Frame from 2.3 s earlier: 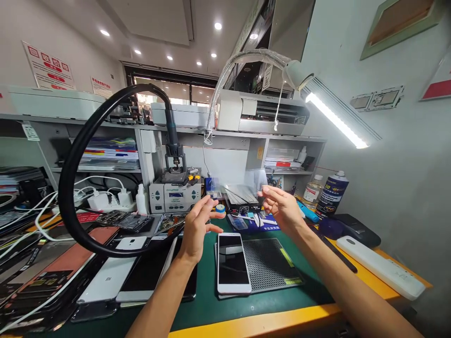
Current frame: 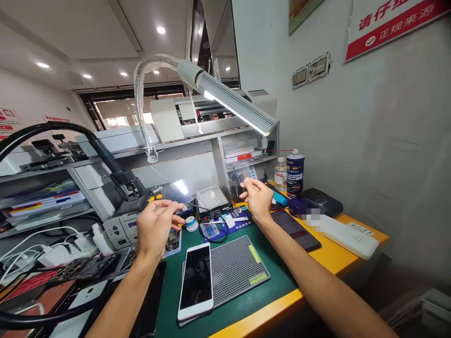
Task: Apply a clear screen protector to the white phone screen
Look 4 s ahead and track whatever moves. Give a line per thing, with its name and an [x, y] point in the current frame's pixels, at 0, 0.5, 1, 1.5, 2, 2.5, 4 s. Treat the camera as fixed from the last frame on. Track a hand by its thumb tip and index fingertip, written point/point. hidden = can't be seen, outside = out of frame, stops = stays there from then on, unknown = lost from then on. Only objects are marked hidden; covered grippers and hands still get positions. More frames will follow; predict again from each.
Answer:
clear plastic film: [176, 192] [197, 182] [204, 191] [207, 197] [211, 197] stops
clear plastic film: [237, 182] [244, 181] [243, 181] [244, 181] [237, 183] [219, 184] hidden
left hand: [178, 202]/[172, 204] [204, 174]/[200, 176] [209, 179]/[205, 180] [206, 190]/[201, 191] [213, 189]/[210, 186] [145, 240]/[147, 232] [147, 261]/[153, 258]
right hand: [246, 179]/[244, 179] [255, 177]/[250, 178] [254, 178]/[249, 179] [252, 180]/[248, 180] [247, 183]/[243, 181] [231, 188]/[227, 185] unknown

